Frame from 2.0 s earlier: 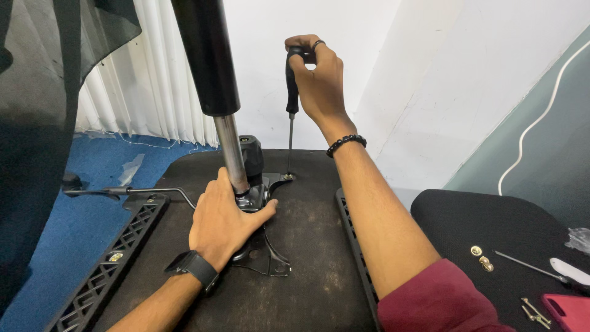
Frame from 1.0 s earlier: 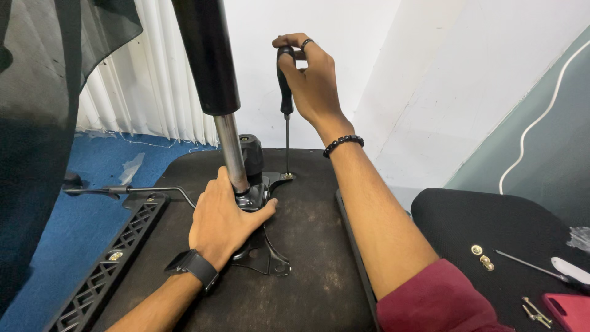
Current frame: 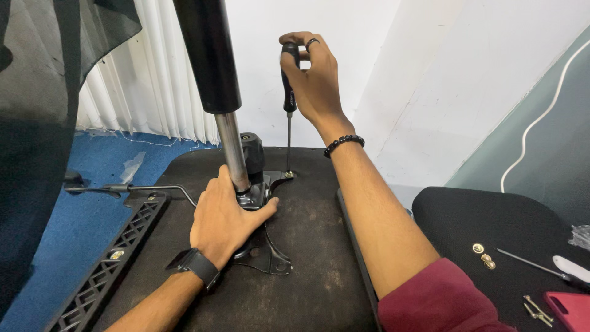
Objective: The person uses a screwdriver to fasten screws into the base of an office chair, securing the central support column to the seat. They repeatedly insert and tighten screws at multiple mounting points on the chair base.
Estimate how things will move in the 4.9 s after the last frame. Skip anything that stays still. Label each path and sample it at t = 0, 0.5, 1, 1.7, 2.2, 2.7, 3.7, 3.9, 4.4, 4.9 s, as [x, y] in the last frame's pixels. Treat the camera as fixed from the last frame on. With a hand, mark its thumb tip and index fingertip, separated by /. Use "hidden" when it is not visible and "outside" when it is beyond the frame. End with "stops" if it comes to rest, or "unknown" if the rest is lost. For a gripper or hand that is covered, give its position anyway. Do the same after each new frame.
right hand: [281, 58]/[279, 45] [288, 55]/[277, 43] [295, 49]/[282, 43] [271, 57]/[281, 45] [274, 61]/[279, 45] [277, 60]/[285, 41] [284, 58]/[288, 43] [286, 55]/[288, 40] [285, 55]/[287, 39] [276, 55]/[278, 39]

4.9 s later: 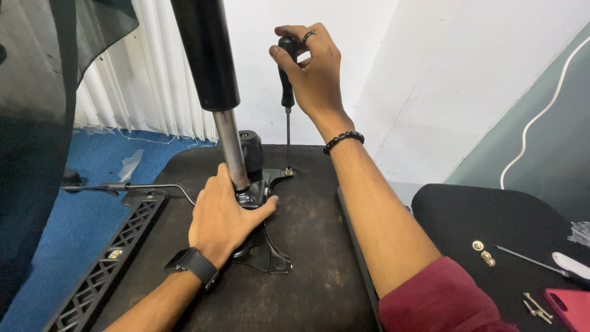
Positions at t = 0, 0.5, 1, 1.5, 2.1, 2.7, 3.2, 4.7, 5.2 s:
right hand: [273, 50]/[276, 34] [268, 51]/[274, 42] [278, 52]/[274, 43] [289, 46]/[282, 34] [296, 46]/[283, 39] [293, 46]/[288, 32] [291, 47]/[284, 34] [268, 50]/[277, 33] [284, 48]/[281, 37]

